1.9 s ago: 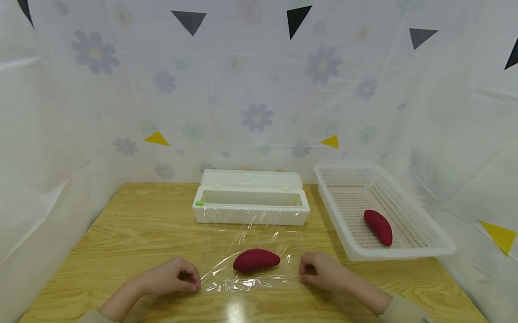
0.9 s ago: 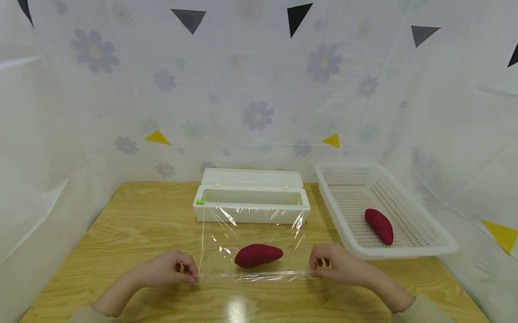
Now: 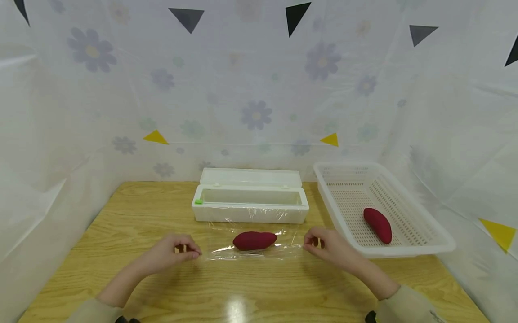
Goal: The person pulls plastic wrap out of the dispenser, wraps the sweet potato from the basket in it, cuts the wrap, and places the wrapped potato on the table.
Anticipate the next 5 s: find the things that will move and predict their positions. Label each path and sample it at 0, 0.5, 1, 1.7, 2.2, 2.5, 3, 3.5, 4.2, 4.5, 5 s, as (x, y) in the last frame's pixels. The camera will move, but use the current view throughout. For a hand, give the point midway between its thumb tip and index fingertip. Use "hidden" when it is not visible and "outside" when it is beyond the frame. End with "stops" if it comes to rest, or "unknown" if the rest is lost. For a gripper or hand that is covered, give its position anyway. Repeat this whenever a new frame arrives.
purple-red sweet potato: (255, 240) (255, 240) (255, 240) (255, 240) (254, 238) (255, 237) (253, 237) (253, 237) (251, 234) (251, 230) (252, 225)
clear plastic wrap sheet: (253, 240) (253, 237) (252, 235) (253, 235) (249, 236) (248, 235) (251, 235) (251, 234) (251, 232) (251, 229) (252, 225)
left hand: (202, 255) (204, 237) (206, 230) (208, 233) (207, 233) (208, 232) (234, 230) (244, 236) (242, 231) (240, 229) (243, 226)
right hand: (307, 247) (301, 231) (298, 233) (298, 233) (271, 239) (267, 240) (265, 238) (264, 238) (263, 233) (266, 231) (266, 225)

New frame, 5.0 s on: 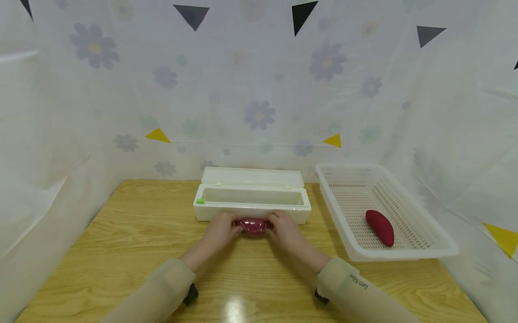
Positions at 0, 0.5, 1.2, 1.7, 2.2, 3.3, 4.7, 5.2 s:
clear plastic wrap sheet: (253, 225) (253, 226) (246, 227) (246, 227) (247, 228) (245, 227) (242, 229) (242, 229)
left hand: (244, 226) (243, 225) (207, 196) (206, 197) (212, 199) stops
right hand: (268, 226) (264, 226) (265, 227) (265, 227) (265, 227) (252, 222) (209, 200) (204, 202)

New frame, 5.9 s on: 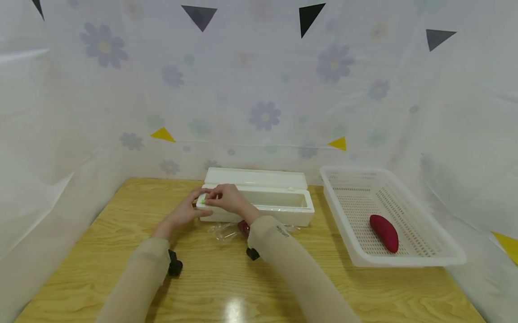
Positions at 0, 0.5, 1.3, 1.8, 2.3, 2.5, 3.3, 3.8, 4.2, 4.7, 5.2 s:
green slide cutter: (204, 202) (207, 201) (210, 203) (213, 202) (214, 202) (215, 202) (217, 203) stops
right hand: (208, 203) (211, 203) (215, 204) (217, 204) (219, 205) stops

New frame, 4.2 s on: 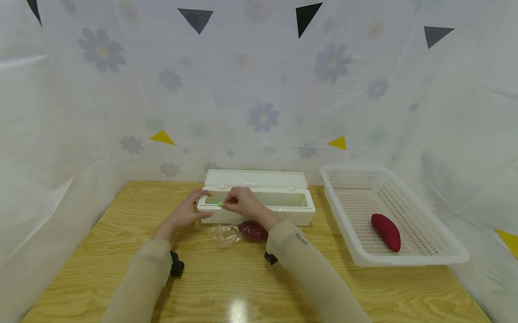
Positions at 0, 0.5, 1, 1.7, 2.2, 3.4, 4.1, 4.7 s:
green slide cutter: (220, 205) (221, 205) (221, 206) (221, 206) (224, 207) (252, 206) (273, 206) (285, 206)
right hand: (225, 206) (225, 206) (222, 206) (223, 207) (226, 207) (255, 207) (274, 207) (288, 208)

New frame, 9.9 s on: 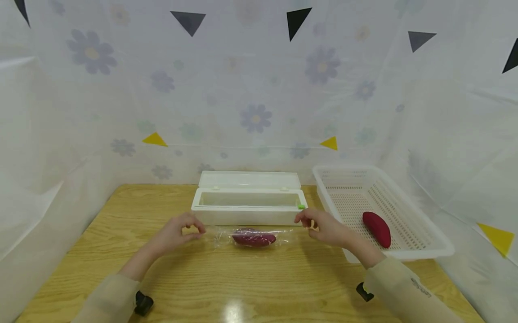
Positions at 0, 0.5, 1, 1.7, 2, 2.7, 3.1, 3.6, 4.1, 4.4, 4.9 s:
purple-red sweet potato: (254, 238) (254, 241) (254, 253) (252, 248) (252, 246) (254, 243) (255, 249) stops
clear plastic wrap sheet: hidden (252, 241) (254, 261) (253, 255) (252, 250) (254, 245) (255, 250) (255, 250) (248, 250) stops

